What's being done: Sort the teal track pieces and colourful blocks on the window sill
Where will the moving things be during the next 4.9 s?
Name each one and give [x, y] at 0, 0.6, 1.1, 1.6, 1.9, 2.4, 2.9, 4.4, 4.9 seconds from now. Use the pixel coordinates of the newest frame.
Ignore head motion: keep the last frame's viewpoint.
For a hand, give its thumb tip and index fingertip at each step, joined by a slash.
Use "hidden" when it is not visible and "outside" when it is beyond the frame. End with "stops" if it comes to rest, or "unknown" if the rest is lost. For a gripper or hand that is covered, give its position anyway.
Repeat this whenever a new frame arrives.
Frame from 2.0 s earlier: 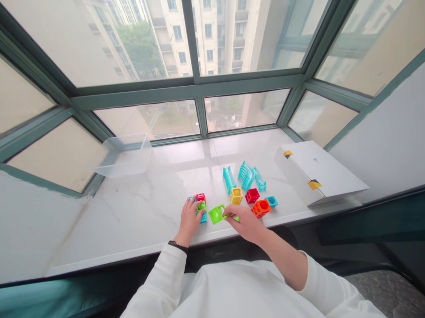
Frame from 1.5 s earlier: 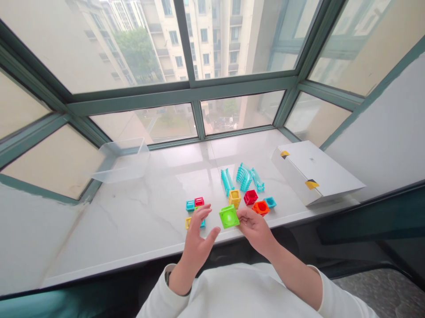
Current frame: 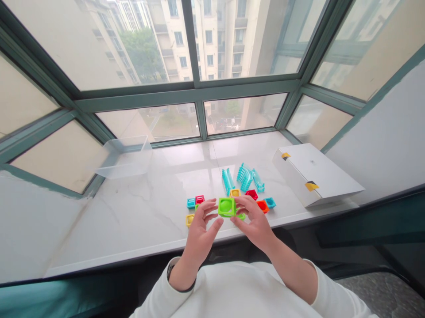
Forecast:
green cube block: [227, 208] [235, 210] [240, 212] stops
teal cube block: [201, 218] [201, 218] [201, 218] [201, 218] [201, 218] [201, 218] [201, 218] [205, 221] [217, 215]
left hand: [221, 218]/[217, 205] [230, 219]/[229, 205] [236, 221]/[236, 208] [236, 222]/[235, 207] [235, 221]/[235, 207] [235, 221]/[236, 210] [235, 221]/[236, 210] [199, 205]/[200, 203] [199, 205]/[201, 205]
right hand: [232, 217]/[232, 200] [242, 216]/[235, 202] [253, 215]/[244, 205] [247, 213]/[240, 206] [245, 215]/[238, 207] [244, 216]/[238, 208] [244, 216]/[239, 208] [211, 225]/[208, 224] [224, 221]/[226, 220]

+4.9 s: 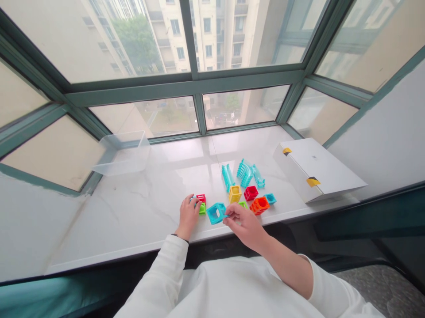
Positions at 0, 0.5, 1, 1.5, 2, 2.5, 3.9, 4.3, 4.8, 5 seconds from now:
teal cube block: [216, 213] [218, 216] [222, 216] [241, 215] [286, 195] [292, 189] [273, 194] stops
left hand: [199, 202]/[200, 202] [205, 224]/[209, 205] [219, 224]/[217, 208] [236, 229]/[227, 206] [238, 216]/[236, 202] [236, 218]/[232, 201] [234, 218]/[230, 202] [232, 217]/[227, 202] [212, 209]/[210, 200] [196, 211]/[197, 202]
right hand: [224, 219]/[226, 218] [227, 219]/[229, 217] [229, 224]/[229, 204] [247, 221]/[242, 204] [291, 201]/[291, 186] [293, 195]/[295, 183] [275, 199]/[271, 188] [273, 201]/[270, 188] [282, 198]/[282, 183] [285, 191]/[283, 182]

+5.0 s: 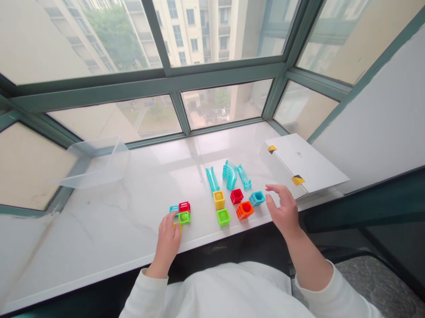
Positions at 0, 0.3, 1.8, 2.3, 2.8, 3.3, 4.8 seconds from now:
green cube block: [185, 217] [185, 217] [184, 220] [200, 217] [202, 213] [209, 214] [223, 217]
left hand: [178, 223]/[179, 213] [177, 223]/[179, 212] [179, 217]/[184, 208] [178, 214]/[187, 204] [196, 218]/[198, 202] [206, 217]/[206, 202] [222, 226]/[220, 210]
right hand: [268, 197]/[265, 188] [213, 224]/[203, 219] [196, 228]/[195, 225] [208, 225]/[211, 221] [215, 223]/[214, 213] [219, 218]/[214, 200] [234, 217]/[224, 206]

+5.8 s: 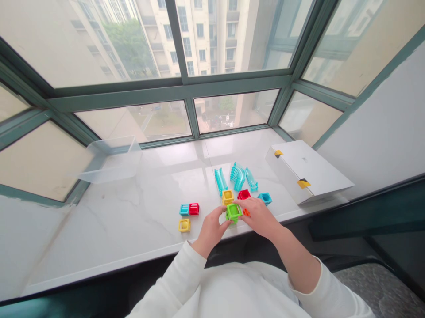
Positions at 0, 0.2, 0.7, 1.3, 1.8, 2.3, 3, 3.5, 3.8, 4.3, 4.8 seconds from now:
yellow cube block: [185, 225] [185, 225] [185, 225] [183, 227] [191, 222] [197, 225] [215, 210] [238, 187] [237, 184] [229, 191] [227, 192]
left hand: [232, 221]/[231, 209] [231, 221]/[230, 209] [194, 218]/[194, 212] [186, 231]/[187, 222] [194, 229]/[189, 216] [202, 233]/[196, 219] [202, 212]/[209, 209] [223, 203]/[221, 190] [227, 201]/[225, 188] stops
right hand: [241, 214]/[233, 203] [241, 214]/[232, 202] [240, 213]/[233, 198] [202, 241]/[193, 240] [211, 238]/[199, 232] [215, 234]/[206, 228] [222, 217]/[220, 198] [243, 189]/[237, 180] [238, 187]/[235, 179] [234, 193]/[228, 184] [235, 195]/[226, 188]

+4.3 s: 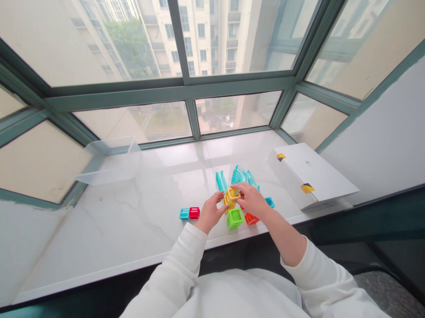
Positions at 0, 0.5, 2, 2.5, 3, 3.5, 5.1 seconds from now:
red cube block: [194, 213] [194, 213] [194, 213] [194, 213] [194, 213] [194, 213] [203, 232]
left hand: [229, 206]/[226, 193] [228, 206]/[228, 194] [230, 206]/[229, 196] [229, 206]/[228, 196] [198, 210]/[197, 204] [185, 220]/[181, 209] [193, 224]/[194, 212]
right hand: [237, 198]/[230, 189] [238, 199]/[228, 192] [236, 201]/[227, 192] [236, 201]/[226, 191] [237, 202]/[229, 186] [241, 208]/[235, 198] [210, 246]/[204, 229]

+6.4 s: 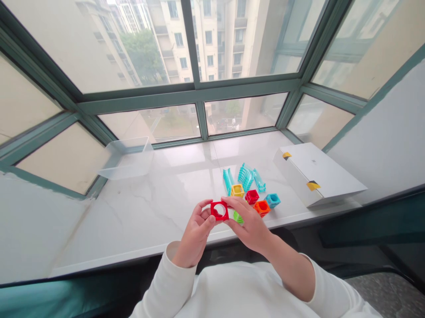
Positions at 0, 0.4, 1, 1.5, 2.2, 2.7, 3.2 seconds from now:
red cube block: [219, 211] [233, 202] [256, 188] [254, 181] [251, 185] [253, 188] [254, 189]
left hand: [214, 214]/[213, 201] [231, 211]/[228, 194] [252, 193]/[254, 183] [252, 186]/[253, 178] [255, 188]/[251, 184] [255, 191]/[252, 186] [254, 192]/[252, 188]
right hand: [227, 218]/[221, 199] [242, 208]/[234, 190] [263, 194]/[260, 176] [265, 190]/[262, 186] [257, 198]/[254, 191] stops

